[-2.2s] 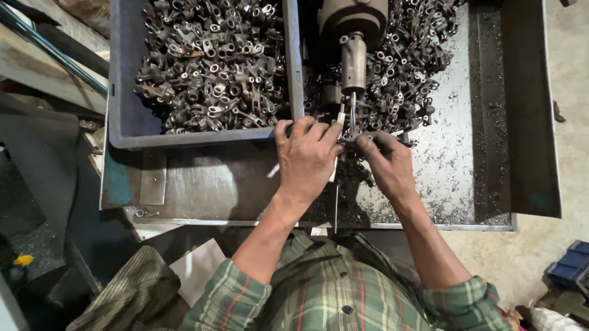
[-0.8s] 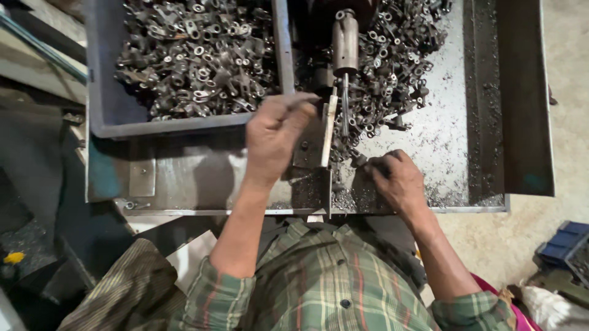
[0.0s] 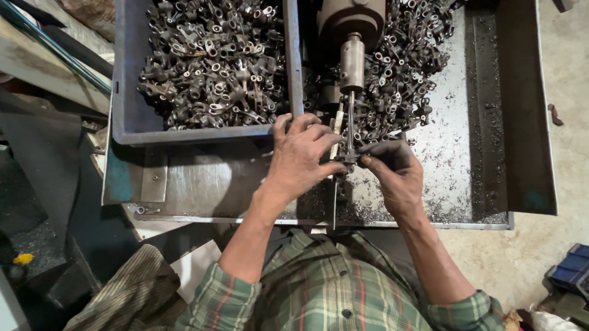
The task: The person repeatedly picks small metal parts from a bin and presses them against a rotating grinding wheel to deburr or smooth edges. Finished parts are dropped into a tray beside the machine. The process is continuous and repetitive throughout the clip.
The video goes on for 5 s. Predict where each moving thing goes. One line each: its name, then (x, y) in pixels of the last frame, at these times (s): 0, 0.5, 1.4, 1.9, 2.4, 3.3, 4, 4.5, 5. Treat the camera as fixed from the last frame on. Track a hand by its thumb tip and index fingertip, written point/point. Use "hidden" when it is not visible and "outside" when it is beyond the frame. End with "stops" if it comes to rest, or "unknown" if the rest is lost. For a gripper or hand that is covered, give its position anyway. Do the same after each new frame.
small metal rocker arm: (351, 159) (350, 147) (350, 132) (348, 161) hidden hidden hidden hidden hidden
small metal rocker arm: hidden hidden hidden hidden (347, 169) (350, 132) (350, 150) hidden hidden
left hand: (342, 171)/(338, 139) (340, 152)/(338, 127) (341, 139)/(340, 130) (337, 165)/(336, 158) (345, 156)/(336, 131) (335, 140)/(339, 133) (343, 153)/(341, 151) (328, 128)/(372, 126) (283, 122)/(302, 102)
right hand: (367, 160)/(374, 151) (364, 150)/(369, 137) (362, 108)/(348, 121) (362, 147)/(343, 165) (352, 179)/(351, 163) (360, 124)/(346, 134) (364, 132)/(344, 146) (374, 151)/(335, 171) (382, 132)/(362, 134)

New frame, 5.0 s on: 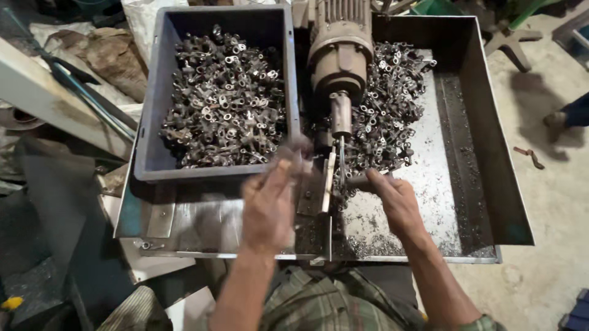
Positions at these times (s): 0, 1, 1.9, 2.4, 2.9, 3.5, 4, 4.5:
small metal rocker arm: (356, 181) (349, 195) (339, 173) (340, 172) (340, 190) hidden hidden hidden
small metal rocker arm: hidden hidden hidden hidden hidden (364, 177) (341, 186) (340, 174)
left hand: (284, 161)/(300, 145) (341, 198)/(323, 160) (333, 181)/(330, 171) (332, 177)/(331, 169) (326, 195)/(325, 188) (340, 200)/(329, 176) (332, 185)/(329, 181) (331, 179)/(330, 171)
right hand: (369, 172)/(353, 174) (362, 188)/(361, 183) (343, 157)/(337, 182) (348, 144)/(329, 162) (360, 167)/(347, 189) (373, 177)/(370, 167) (351, 188)/(346, 178) (349, 146)/(331, 171)

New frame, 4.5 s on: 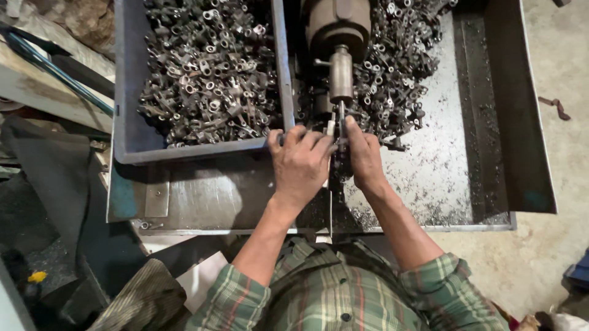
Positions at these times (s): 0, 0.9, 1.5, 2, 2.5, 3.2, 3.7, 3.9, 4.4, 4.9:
small metal rocker arm: hidden hidden hidden (370, 152) (343, 156) (340, 141) (340, 145) (340, 143) (340, 155) hidden
left hand: (331, 148)/(329, 139) (335, 155)/(332, 144) (248, 118)/(264, 110) (342, 169)/(329, 145) (333, 158)/(330, 151) (332, 154)/(330, 147) (333, 151)/(330, 142) (333, 153)/(330, 143) (334, 162)/(331, 156) (245, 125)/(266, 119)
right hand: (350, 110)/(331, 138) (350, 113)/(335, 143) (356, 137)/(377, 129) (375, 158)/(378, 149) (353, 160)/(357, 142) (348, 118)/(338, 149) (348, 115)/(324, 135) (348, 111)/(327, 131) (351, 120)/(337, 145) (350, 108)/(354, 97)

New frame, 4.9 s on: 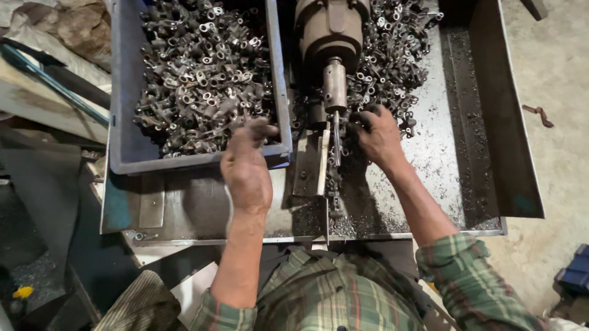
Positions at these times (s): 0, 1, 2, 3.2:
small metal rocker arm: hidden (339, 170) (337, 157) hidden
left hand: (242, 135)/(263, 129) (330, 177)/(325, 150) (328, 161)/(326, 144) (315, 163)/(313, 153)
right hand: (343, 118)/(347, 106) (351, 172)/(349, 162) (350, 157)/(349, 148) (359, 167)/(363, 153)

